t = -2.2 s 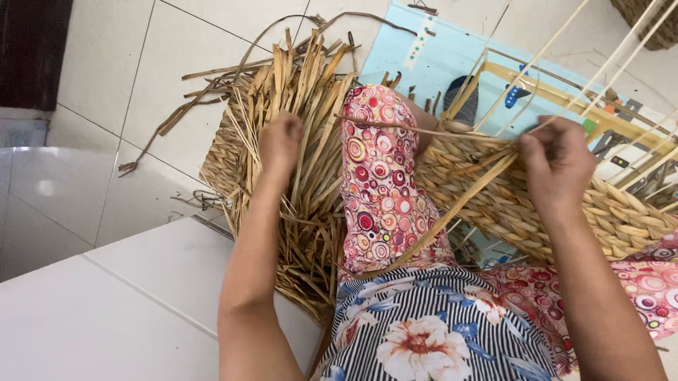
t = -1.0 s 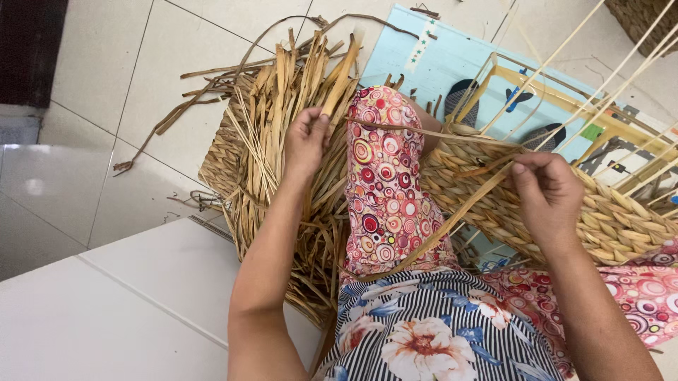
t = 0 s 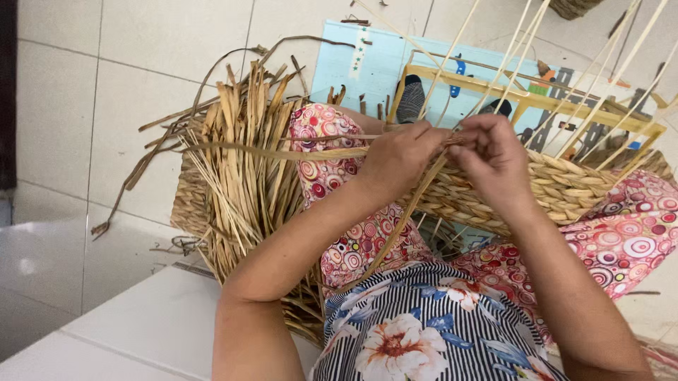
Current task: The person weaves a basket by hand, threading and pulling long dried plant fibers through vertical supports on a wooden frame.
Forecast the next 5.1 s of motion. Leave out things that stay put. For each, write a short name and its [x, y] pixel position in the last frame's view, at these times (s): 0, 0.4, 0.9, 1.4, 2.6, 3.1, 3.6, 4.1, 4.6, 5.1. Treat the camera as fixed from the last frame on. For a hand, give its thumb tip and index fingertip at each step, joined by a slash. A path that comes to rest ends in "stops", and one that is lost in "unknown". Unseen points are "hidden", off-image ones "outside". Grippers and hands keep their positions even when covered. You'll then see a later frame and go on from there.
flat pale dried fiber strand: [312, 155] [303, 145] [311, 147] [290, 152] [303, 169] [286, 174] [299, 109] [366, 74] [321, 92] [305, 88]
long tan dried fiber strand: [405, 217] [405, 212] [406, 215] [337, 209] [362, 115] [320, 135] [319, 132] [318, 129] [359, 118] [382, 157]
thin brown dried fiber strand: [344, 137] [330, 128] hidden hidden hidden hidden hidden hidden hidden hidden
left hand: [434, 148]/[443, 135] [422, 138]/[423, 134] [438, 151]/[431, 144] [416, 123]/[419, 120] [427, 148]/[437, 162] [407, 130]/[408, 129] [393, 114]/[394, 110] [406, 136]/[410, 125] [373, 110]/[394, 140] [379, 121]/[377, 121]
right hand: [458, 149]/[465, 128] [449, 153]/[452, 144] [453, 128]/[457, 126] [458, 128]/[463, 123] [436, 132]/[442, 125] [440, 127]/[433, 123] [444, 123]/[452, 115] [419, 122]/[426, 116] [417, 123]/[423, 115] [420, 119]/[415, 110]

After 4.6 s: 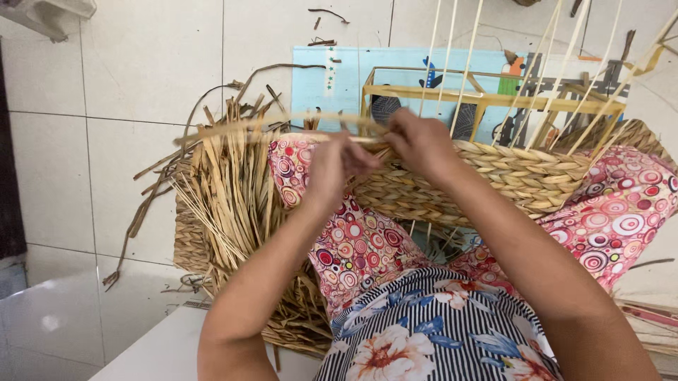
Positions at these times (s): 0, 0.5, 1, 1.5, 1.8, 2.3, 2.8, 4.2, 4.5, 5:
flat pale dried fiber strand: [291, 120] [275, 118] [271, 126] [310, 103] [300, 83] [318, 69] [318, 126] [294, 110] [310, 119] [344, 181]
long tan dried fiber strand: [334, 138] [361, 171] hidden hidden hidden hidden hidden hidden hidden hidden
left hand: [341, 131]/[366, 155] [351, 139]/[348, 139] [355, 142]/[351, 136] [303, 117]/[309, 123] [362, 121]/[364, 116] [363, 120]/[369, 108] [352, 118]/[358, 114] [346, 168]/[355, 165] [366, 139]/[367, 138] [356, 128]/[352, 123]
right hand: [387, 135]/[392, 127] [388, 132]/[383, 123] [386, 132]/[395, 125] [372, 140]/[376, 138] [376, 133]/[381, 134] [373, 127]/[378, 128] [371, 146]/[376, 134] [346, 131]/[338, 122] [396, 153]/[390, 143] [393, 192]/[382, 180]

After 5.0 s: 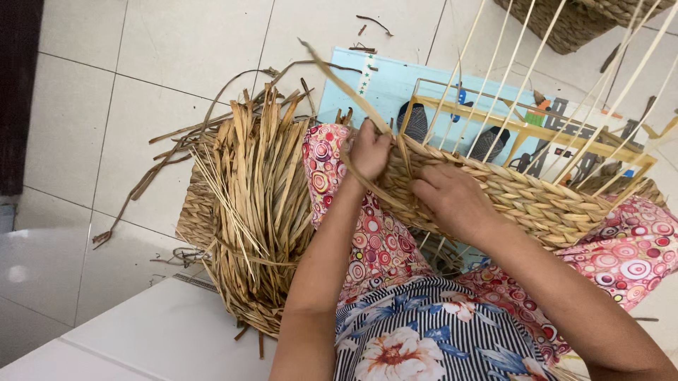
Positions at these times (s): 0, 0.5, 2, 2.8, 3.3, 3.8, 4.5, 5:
woven basket on frame with upright stakes: [509, 180] [507, 185] [513, 188] [512, 188] [511, 184] [512, 182] [495, 181] [495, 181]
flat pale dried fiber strand: [366, 182] [354, 165] [432, 218] [433, 228] [433, 235] [434, 239] [429, 234] [429, 234]
left hand: [388, 132]/[384, 127] [402, 125]/[412, 129] [412, 146]/[417, 135] [421, 147]/[424, 140] [422, 142]/[420, 139] [425, 131]/[418, 133] [283, 170]/[284, 171] [287, 174]/[284, 170]
right hand: [422, 202]/[414, 188] [434, 136]/[423, 122] [431, 144]/[430, 119] [443, 155]/[435, 140] [525, 204]/[532, 189] [455, 161]/[457, 154] [497, 191]/[503, 184] [468, 208]/[470, 195]

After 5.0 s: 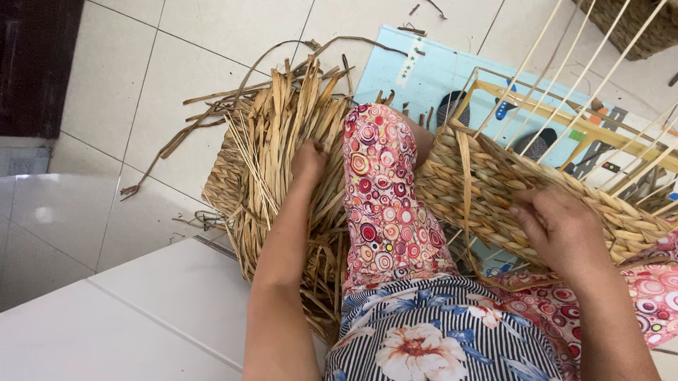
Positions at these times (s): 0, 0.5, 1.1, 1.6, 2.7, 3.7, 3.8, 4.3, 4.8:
woven basket on frame with upright stakes: [546, 185] [546, 185] [546, 185] [546, 185] [566, 199] [557, 199] [556, 197] stops
flat pale dried fiber strand: [467, 233] [467, 233] [467, 233] [467, 233] [473, 229] [569, 220] [570, 219] [508, 227] [547, 222]
dried fiber strand with brown tip: hidden hidden hidden [397, 138] outside outside outside [669, 297] [621, 163]
left hand: [320, 155]/[317, 150] [317, 149]/[310, 150] [324, 152]/[318, 152] [430, 182]/[430, 177] [482, 127]/[480, 118] [481, 144]/[493, 143] [481, 145]/[491, 144] [487, 145]/[491, 139] [488, 138]/[492, 132]
right hand: [516, 210]/[520, 197] [509, 217]/[512, 204] [503, 222]/[508, 206] [446, 216]/[453, 176] [506, 159]/[513, 153] [524, 164]/[522, 160] [530, 159]/[530, 153] [508, 156]/[508, 120] outside

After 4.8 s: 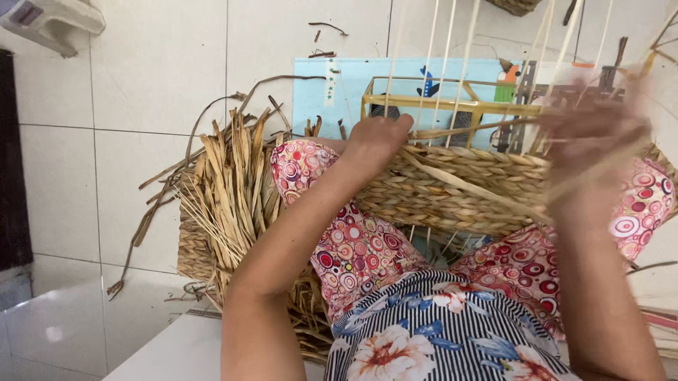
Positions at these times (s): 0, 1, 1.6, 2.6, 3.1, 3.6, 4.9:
woven basket on frame with upright stakes: [477, 167] [471, 167] [474, 167] [468, 165] [465, 164] [469, 166] [463, 165]
flat pale dried fiber strand: [477, 190] [549, 186] [511, 161] [557, 159] [555, 176] [553, 161] [473, 168]
dried fiber strand with brown tip: [498, 125] [607, 216] [607, 222] [620, 167] [615, 188] [570, 190] [515, 154]
left hand: [396, 134]/[397, 128] [410, 152]/[414, 141] [408, 151]/[407, 143] [409, 143]/[413, 138] [416, 136]/[424, 127] [417, 153]/[419, 148] [412, 143]/[417, 138]
right hand: [578, 145]/[554, 125] [447, 147]/[447, 140] [418, 135]/[412, 122] [462, 148]/[466, 124] [444, 164]/[446, 158] [449, 190]/[448, 172] [527, 146]/[541, 127]

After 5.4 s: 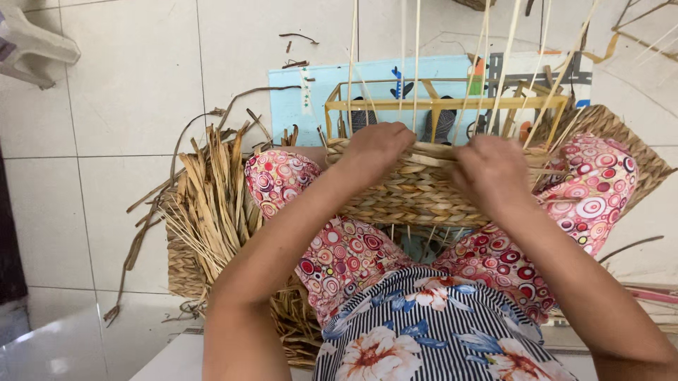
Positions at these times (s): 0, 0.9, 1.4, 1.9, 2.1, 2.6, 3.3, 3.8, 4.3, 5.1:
flat pale dried fiber strand: [434, 161] [467, 196] [430, 179] [517, 111] [537, 123] [463, 127] [497, 108] [501, 97] [493, 96] [454, 128]
dried fiber strand with brown tip: [546, 199] [417, 216] [411, 176] hidden hidden hidden [406, 216] [413, 209] stops
left hand: [399, 149]/[406, 140] [406, 150]/[411, 144] [412, 144]/[412, 136] [410, 147]/[407, 144] [417, 144]/[412, 139] [426, 147]/[424, 143] [421, 142]/[420, 138] [418, 143]/[421, 139] [419, 148]/[425, 140] [415, 146]/[419, 125]
right hand: [449, 162]/[456, 154] [457, 141]/[442, 143] [425, 184]/[422, 168] [463, 147]/[463, 138] [459, 166]/[461, 158] [470, 130]/[479, 116] [455, 131]/[447, 130] [444, 131]/[444, 119] [440, 137]/[450, 126] [464, 135]/[480, 124]

